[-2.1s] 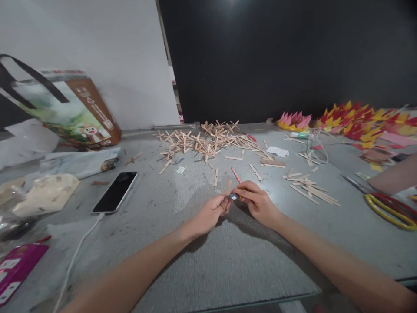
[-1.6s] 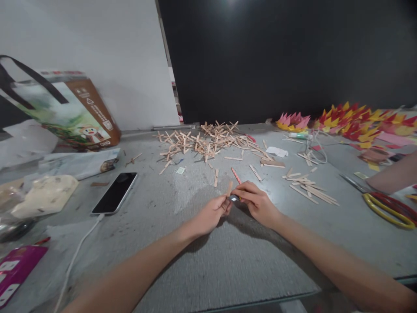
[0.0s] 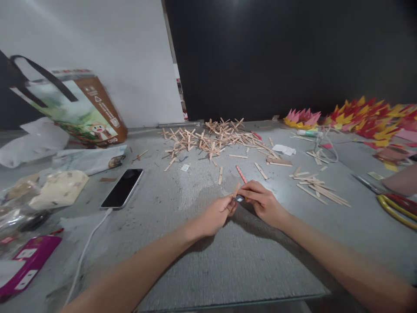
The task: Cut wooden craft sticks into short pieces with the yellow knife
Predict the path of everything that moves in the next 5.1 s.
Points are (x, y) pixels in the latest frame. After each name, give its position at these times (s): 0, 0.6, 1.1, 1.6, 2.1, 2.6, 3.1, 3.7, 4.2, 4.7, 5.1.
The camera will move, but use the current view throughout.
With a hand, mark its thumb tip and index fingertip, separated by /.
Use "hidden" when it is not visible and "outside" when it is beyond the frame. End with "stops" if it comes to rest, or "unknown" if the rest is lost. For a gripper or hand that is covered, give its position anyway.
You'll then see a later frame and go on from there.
yellow and black utility knife: (246, 199) (245, 198) (246, 199) (245, 199) (244, 198) (245, 198) (244, 199) (249, 190) (244, 194) (246, 195) (253, 193)
wooden craft stick: (235, 191) (234, 191) (235, 191) (234, 190) (233, 189) (233, 189) (233, 190) (230, 183) (230, 183) (231, 182) (234, 188)
left hand: (238, 201)/(232, 210) (238, 201)/(231, 211) (237, 202)/(231, 212) (237, 202)/(231, 212) (238, 200)/(231, 211) (238, 199)/(231, 211) (238, 200)/(232, 212) (233, 193)/(232, 206) (232, 194)/(232, 189) (232, 191)/(237, 187) (236, 195)/(236, 199)
right hand: (247, 196)/(234, 195) (246, 196)/(234, 196) (246, 196)/(234, 196) (246, 196)/(233, 196) (246, 196)/(232, 195) (246, 196)/(233, 194) (246, 197)/(232, 194) (251, 191)/(239, 185) (246, 196)/(240, 196) stops

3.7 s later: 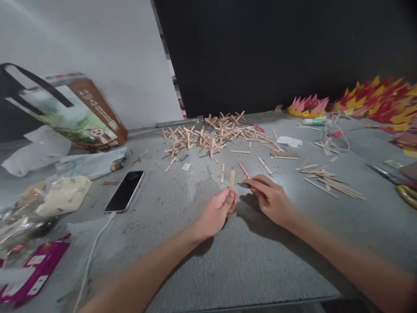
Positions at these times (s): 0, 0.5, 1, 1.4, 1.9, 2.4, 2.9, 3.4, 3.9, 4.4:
yellow and black utility knife: (253, 188) (247, 192) (250, 193) (256, 191) (266, 189) (250, 195) (252, 198) stops
wooden craft stick: (232, 182) (232, 181) (233, 180) (237, 187) (247, 194) (235, 181) (243, 187) stops
left hand: (236, 192)/(235, 205) (234, 193)/(235, 187) (234, 190)/(239, 185) (238, 194)/(239, 197) (244, 199)/(244, 207) (236, 190)/(235, 201) (241, 196)/(238, 209) (242, 198)/(238, 211) stops
right hand: (255, 188)/(241, 183) (250, 195)/(243, 194) (248, 193)/(242, 196) (242, 195)/(245, 194) (249, 184)/(250, 189) (249, 197)/(239, 191) (252, 200)/(239, 195) (252, 202)/(240, 199) (251, 202)/(240, 202) (248, 198)/(238, 198)

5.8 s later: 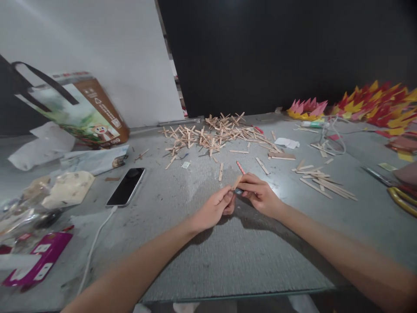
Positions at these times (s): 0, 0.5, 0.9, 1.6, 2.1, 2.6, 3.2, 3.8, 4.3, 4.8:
yellow and black utility knife: (244, 193) (244, 192) (244, 192) (244, 192) (244, 191) (257, 185) (259, 190) (257, 195) (252, 193) (249, 190)
wooden craft stick: (237, 183) (236, 183) (235, 183) (235, 183) (234, 181) (232, 178) (238, 194) (232, 190) (217, 178) (223, 174)
left hand: (234, 192)/(232, 204) (234, 191)/(232, 203) (235, 192)/(233, 202) (235, 192)/(235, 202) (234, 190)/(230, 202) (232, 188)/(235, 192) (240, 196)/(237, 202) (231, 185)/(229, 194) (226, 182)/(229, 190) (224, 183)/(229, 193)
right hand: (242, 190)/(231, 191) (241, 190)/(230, 190) (243, 190)/(231, 190) (243, 190)/(229, 187) (242, 189)/(230, 186) (250, 184)/(242, 179) (240, 192)/(247, 191) (242, 193)/(244, 200) (243, 196)/(240, 184) (243, 194)/(236, 182)

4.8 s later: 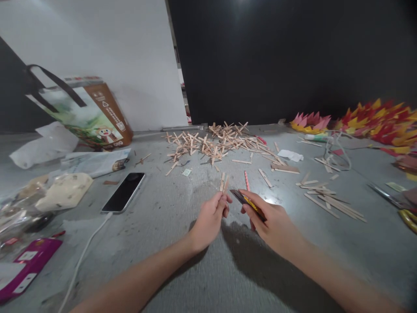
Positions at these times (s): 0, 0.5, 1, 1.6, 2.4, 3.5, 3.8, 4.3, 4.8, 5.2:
yellow and black utility knife: (251, 204) (250, 206) (248, 208) (248, 216) (248, 215) (254, 220) (255, 221) (250, 209) (249, 209) (244, 216)
right hand: (245, 208)/(238, 194) (244, 210)/(236, 197) (242, 210)/(235, 202) (238, 207)/(235, 202) (239, 210)/(233, 201) (241, 208)/(238, 201) (242, 205)/(238, 199) (242, 207)/(236, 198) (242, 209)/(235, 202) (236, 210)/(233, 202)

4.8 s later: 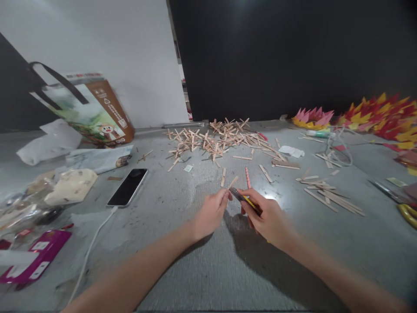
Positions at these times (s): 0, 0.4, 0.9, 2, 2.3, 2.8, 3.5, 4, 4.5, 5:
yellow and black utility knife: (249, 203) (244, 209) (251, 213) (257, 197) (257, 196) (247, 211) (247, 213) (246, 215) (264, 191) (251, 202)
wooden craft stick: (233, 184) (230, 183) (231, 183) (242, 202) (240, 195) (229, 194) (231, 195) (235, 197) (244, 195) (234, 185)
left hand: (228, 194)/(232, 203) (228, 192)/(230, 202) (231, 189)/(229, 200) (239, 207)/(242, 216) (238, 204)/(240, 212) (238, 203)/(232, 184) (237, 212)/(226, 182) (236, 203)/(236, 188) (240, 201)/(244, 213) (232, 193)/(238, 198)
right hand: (242, 203)/(235, 196) (237, 204)/(234, 196) (241, 198)/(238, 193) (242, 201)/(244, 208) (244, 197)/(245, 204) (238, 215)/(235, 204) (241, 215)/(237, 208) (241, 216)/(237, 211) (251, 189)/(253, 197) (244, 197)/(243, 204)

